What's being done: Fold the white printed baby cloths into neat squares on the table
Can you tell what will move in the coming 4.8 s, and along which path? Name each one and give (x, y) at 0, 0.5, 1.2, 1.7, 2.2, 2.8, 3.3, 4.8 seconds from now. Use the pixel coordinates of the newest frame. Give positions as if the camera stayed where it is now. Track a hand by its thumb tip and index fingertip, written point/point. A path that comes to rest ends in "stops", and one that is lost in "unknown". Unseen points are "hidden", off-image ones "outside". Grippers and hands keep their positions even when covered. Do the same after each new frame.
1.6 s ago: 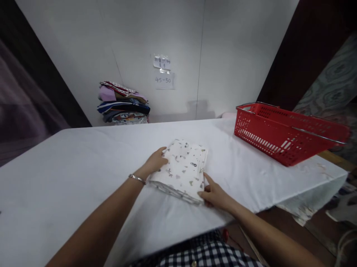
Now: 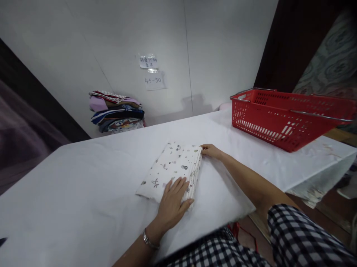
white printed baby cloth: (174, 168) (174, 168) (172, 168) (173, 168) (173, 169) (173, 169) (171, 171) (177, 177)
left hand: (190, 200)/(190, 183) (190, 201)/(191, 183) (194, 204)/(192, 184) (190, 185)/(189, 187) (188, 183)/(186, 188) (193, 188)/(191, 190) (193, 192)/(194, 194) (153, 183)/(148, 179)
right hand: (201, 152)/(198, 150) (203, 150)/(200, 149) (192, 152)/(191, 145) (199, 150)/(197, 151) (198, 154)/(196, 156) (201, 155)/(197, 156) (182, 160)/(181, 150) unknown

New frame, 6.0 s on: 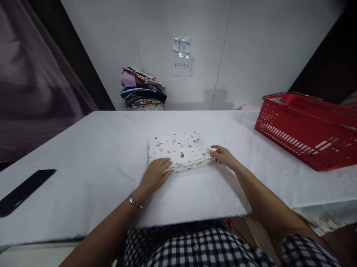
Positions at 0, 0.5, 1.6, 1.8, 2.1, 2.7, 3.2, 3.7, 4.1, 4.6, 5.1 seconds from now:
left hand: (172, 171)/(173, 164) (171, 171)/(172, 165) (170, 168)/(170, 165) (170, 168)/(170, 165) (170, 168)/(170, 165) (170, 168)/(171, 165) (170, 169)/(171, 165) (171, 171)/(173, 166) (161, 175)/(162, 169) (153, 173)/(155, 168) (157, 173)/(159, 173)
right hand: (209, 152)/(209, 149) (210, 155)/(209, 150) (210, 158)/(209, 147) (210, 159)/(209, 148) (206, 158)/(208, 146) (207, 159)/(209, 149) (213, 159)/(211, 156) (213, 159)/(212, 157) (213, 160)/(213, 158) (212, 159)/(207, 153) (192, 163)/(189, 164)

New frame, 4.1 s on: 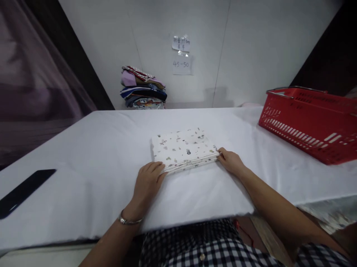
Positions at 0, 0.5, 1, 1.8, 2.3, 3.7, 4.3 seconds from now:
left hand: (166, 172)/(166, 166) (158, 169)/(160, 165) (161, 170)/(164, 170) (170, 160)/(169, 159) (175, 162)/(173, 154) stops
right hand: (218, 156)/(218, 154) (218, 154)/(213, 148) (197, 159)/(194, 161) (200, 164)/(196, 165) (190, 143)/(189, 136) (154, 147)/(154, 140) (187, 137)/(190, 130)

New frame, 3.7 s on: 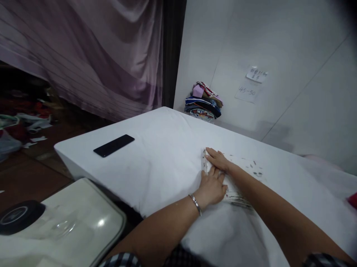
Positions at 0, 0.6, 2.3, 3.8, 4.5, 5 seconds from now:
white printed baby cloth: (233, 175) (234, 176) (256, 188) stops
left hand: (228, 185)/(225, 176) (225, 184)/(224, 174) (218, 168)/(218, 170) (221, 167)/(218, 164) (217, 161)/(214, 158) (215, 160)/(215, 159)
right hand: (205, 157)/(205, 149) (240, 164)/(244, 157) (284, 188)/(283, 180) (230, 171)/(225, 162) (231, 171)/(227, 161) (223, 176)/(220, 168)

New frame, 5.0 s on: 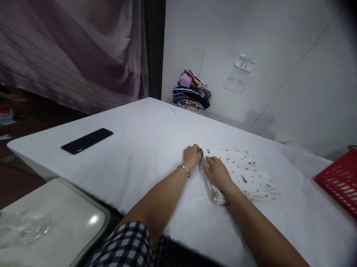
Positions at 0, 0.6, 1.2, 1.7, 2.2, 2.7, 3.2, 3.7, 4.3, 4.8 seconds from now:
white printed baby cloth: (237, 174) (238, 174) (233, 174) (233, 175) (233, 173) (231, 174) (232, 174) (233, 174) (228, 175) (227, 172)
right hand: (206, 167)/(204, 159) (218, 157)/(214, 156) (250, 153)/(248, 158) (245, 149)/(247, 155) unknown

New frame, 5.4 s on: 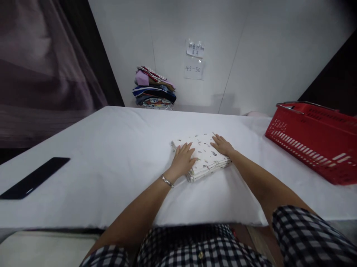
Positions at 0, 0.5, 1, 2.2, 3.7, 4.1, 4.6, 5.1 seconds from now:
left hand: (194, 158)/(195, 151) (180, 157)/(184, 155) (183, 161)/(188, 160) (183, 163)/(189, 161) (182, 163)/(189, 159) (179, 161)/(187, 158) (179, 155)/(178, 159) (187, 159)/(186, 162)
right hand: (211, 144)/(212, 137) (206, 147)/(204, 144) (196, 172)/(193, 171) (196, 176)/(193, 173) (198, 176)/(195, 174) (194, 178)/(193, 178) (194, 182)/(190, 178) (193, 181)/(189, 177)

